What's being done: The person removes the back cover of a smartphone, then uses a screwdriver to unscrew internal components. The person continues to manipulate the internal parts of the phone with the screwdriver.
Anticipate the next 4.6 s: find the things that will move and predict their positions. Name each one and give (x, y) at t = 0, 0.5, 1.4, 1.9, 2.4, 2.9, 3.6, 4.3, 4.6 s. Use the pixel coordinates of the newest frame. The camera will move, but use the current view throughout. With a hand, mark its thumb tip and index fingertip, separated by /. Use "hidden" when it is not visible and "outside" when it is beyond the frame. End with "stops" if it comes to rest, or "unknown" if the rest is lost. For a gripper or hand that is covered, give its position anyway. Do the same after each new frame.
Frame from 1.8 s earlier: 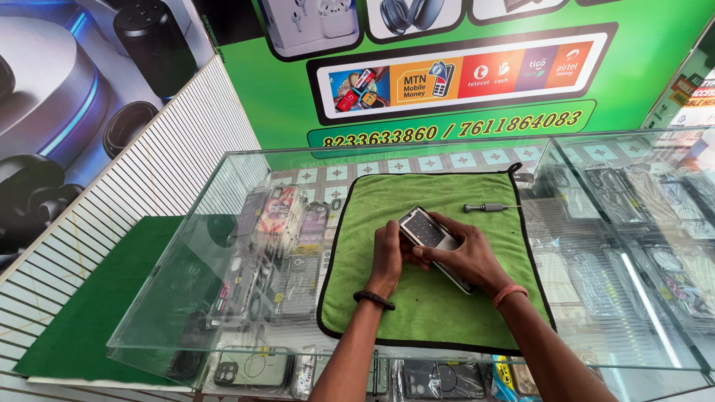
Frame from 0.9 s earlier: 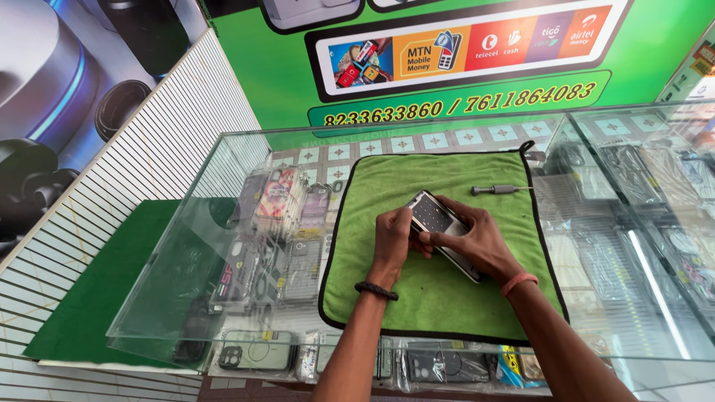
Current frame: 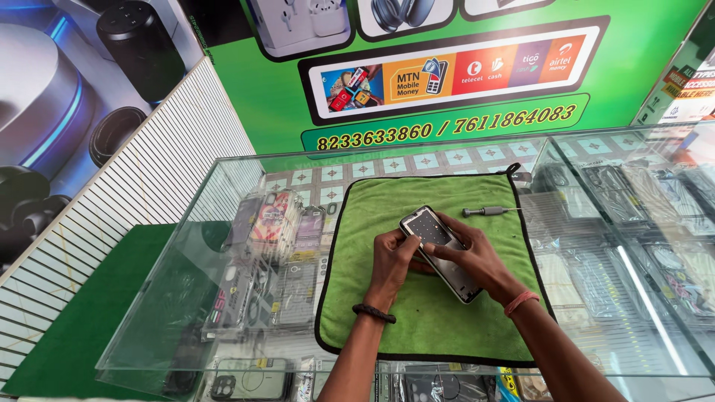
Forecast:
smartphone body: (441, 252) (440, 251) (441, 247) (443, 244) (446, 243) (447, 242) (450, 239) stops
left hand: (417, 234)/(429, 238) (426, 241)/(431, 239) (428, 242)/(435, 247) (433, 247)/(437, 247) (438, 253)/(442, 243) (440, 259)/(444, 248) (443, 264)/(443, 247) (451, 276)/(445, 235) (453, 278)/(444, 234)
right hand: (428, 249)/(436, 214) (429, 247)/(440, 211) (423, 240)/(447, 203) (425, 237)/(449, 204) (429, 235)/(454, 205) (427, 241)/(457, 205) (429, 236)/(456, 204) (436, 230)/(460, 203) (435, 229)/(457, 203)

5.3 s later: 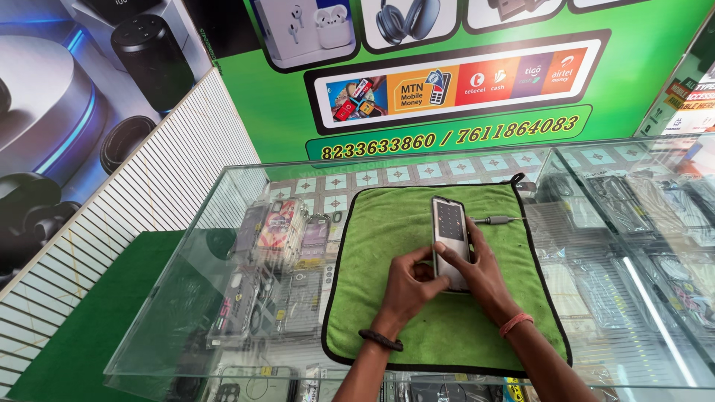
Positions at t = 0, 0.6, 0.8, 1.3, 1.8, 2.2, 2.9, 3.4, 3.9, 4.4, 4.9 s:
smartphone body: (451, 242) (439, 233) (439, 234) (442, 235) (449, 234) (448, 233) (451, 229) (459, 232) (461, 236) (452, 244) (447, 247)
pale green phone back cover: hidden (429, 233) (432, 233) (435, 235) (434, 233) (437, 232) (446, 230) (451, 233) (458, 236) (451, 243) (446, 245)
left hand: (446, 279)/(447, 252) (445, 269)/(436, 234) (448, 277)/(438, 232) (443, 277)/(438, 234) (441, 275)/(439, 236) (443, 278)/(438, 232) (457, 283)/(443, 227) (457, 282)/(452, 233) (454, 285)/(460, 248) (442, 283)/(460, 252) (430, 264)/(450, 238)
right hand: (439, 250)/(467, 216) (440, 252)/(441, 219) (440, 248)/(441, 218) (441, 248)/(445, 219) (448, 246)/(453, 214) (443, 249)/(454, 214) (457, 244)/(457, 216) (464, 233)/(445, 236) (480, 237)/(455, 241) (483, 238)/(466, 245) (508, 220)/(448, 248)

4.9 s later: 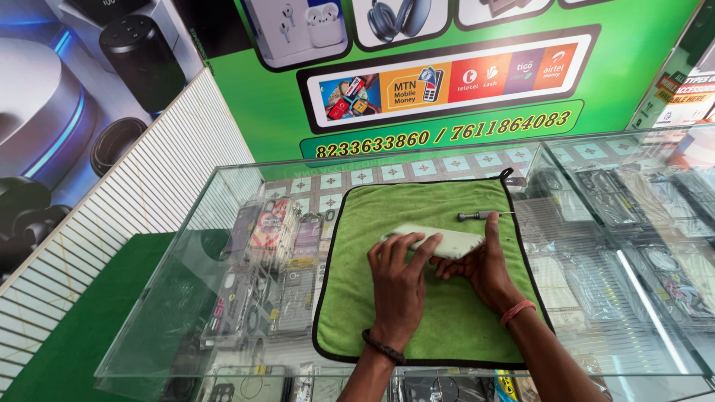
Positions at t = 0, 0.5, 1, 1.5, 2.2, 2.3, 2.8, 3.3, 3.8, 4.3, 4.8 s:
smartphone body: (436, 243) (436, 240) (456, 230) (453, 234) (443, 236) (442, 236) (444, 239) (444, 238) (444, 236) (446, 241) (448, 244)
pale green phone back cover: (435, 241) (436, 238) (453, 228) (450, 232) (442, 235) (440, 235) (443, 237) (443, 238) (443, 236) (445, 241) (447, 244)
left hand: (419, 261)/(438, 235) (416, 261)/(437, 230) (440, 253)/(450, 224) (446, 268)/(448, 230) (446, 271)/(441, 239) (444, 272)/(438, 241) (448, 273)/(442, 243) (452, 276)/(450, 246) (464, 286)/(450, 244) (460, 292)/(450, 243) (459, 284)/(455, 250)
right hand: (495, 216)/(438, 245) (470, 227)/(440, 221) (441, 251)/(446, 207) (440, 251)/(457, 204) (430, 263)/(451, 199) (431, 263)/(448, 201) (456, 237)/(459, 204) (486, 236)/(460, 230) (472, 237)/(446, 220) stops

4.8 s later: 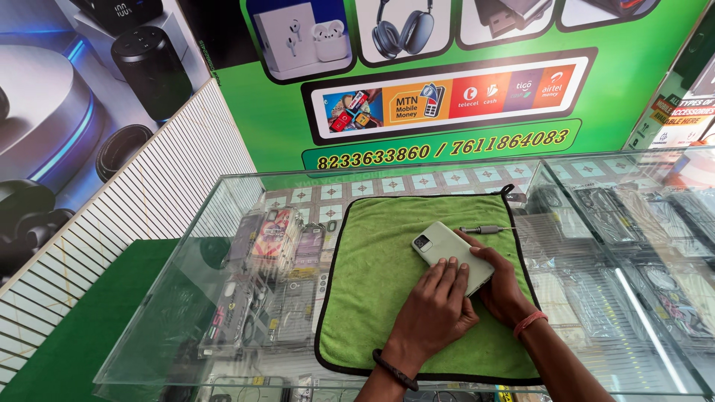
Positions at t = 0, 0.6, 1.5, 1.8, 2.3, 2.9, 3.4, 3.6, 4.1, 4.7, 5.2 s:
smartphone body: (454, 258) (454, 261) (452, 262) (451, 263) (452, 259) (453, 265) (453, 272) (453, 271) (464, 246) (461, 246) (450, 268)
pale green phone back cover: (452, 258) (453, 261) (450, 262) (450, 263) (451, 259) (453, 265) (453, 272) (453, 271) (463, 244) (459, 244) (447, 268)
left hand: (464, 299)/(461, 265) (456, 294)/(462, 265) (465, 304)/(459, 269) (465, 306)/(458, 271) (469, 298)/(461, 269) (472, 309)/(475, 275) (464, 299)/(472, 269) (459, 301)/(469, 263) (448, 267)/(446, 244) (462, 256)/(455, 238) (453, 257)/(450, 250)
right hand: (476, 249)/(454, 234) (477, 253)/(453, 235) (476, 254)/(451, 238) (475, 254)/(450, 236) (475, 253)/(450, 236) (482, 254)/(446, 245) (486, 255)/(449, 250) (488, 251)/(452, 247) (497, 230)/(449, 233) (472, 242)/(453, 238) (458, 246)/(461, 226)

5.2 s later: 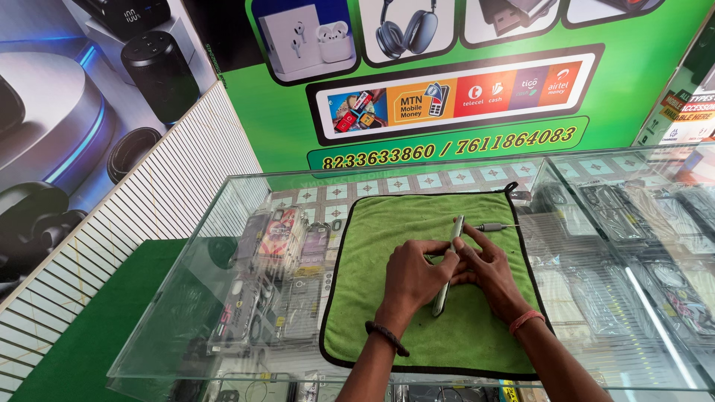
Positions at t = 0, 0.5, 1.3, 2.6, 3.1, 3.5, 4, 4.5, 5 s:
smartphone body: (451, 265) (445, 267) (443, 271) (459, 269) (461, 268) (468, 267) (451, 272) (445, 275) (447, 287)
pale green phone back cover: (448, 265) (442, 266) (440, 265) (433, 263) (423, 262) (409, 260) (376, 260) stops
left hand: (454, 254)/(451, 247) (458, 256)/(446, 261) (454, 258)/(443, 264) (437, 281)/(432, 261) (411, 270)/(417, 277) (394, 267)/(393, 257) (360, 260)/(354, 248) (352, 262)/(345, 251) (358, 266)/(351, 253)
right hand: (458, 243)/(462, 223) (453, 249)/(457, 225) (452, 247)/(456, 229) (477, 239)/(468, 240) (482, 239)/(476, 239) (486, 237)/(474, 247) (470, 247)/(468, 235) (451, 263)/(463, 232) (476, 254)/(475, 250)

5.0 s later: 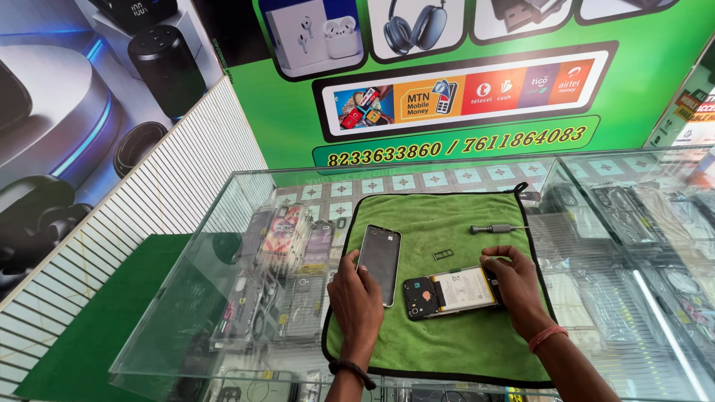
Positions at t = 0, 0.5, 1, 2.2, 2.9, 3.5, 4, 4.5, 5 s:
small gray screwdriver: (497, 228) (497, 228) (493, 231) (508, 257) (514, 249) (497, 250) (491, 251) stops
left hand: (364, 267)/(357, 254) (368, 271)/(357, 254) (432, 297)/(415, 260) (437, 311)/(435, 272) (437, 308)/(443, 289) stops
right hand: (484, 258)/(483, 255) (480, 260)/(484, 263) (499, 250)/(494, 223) (506, 257)/(529, 231) (500, 258)/(529, 222) (485, 260)/(501, 223) (475, 258)/(492, 224) (478, 255)/(488, 222) (486, 248)/(487, 215)

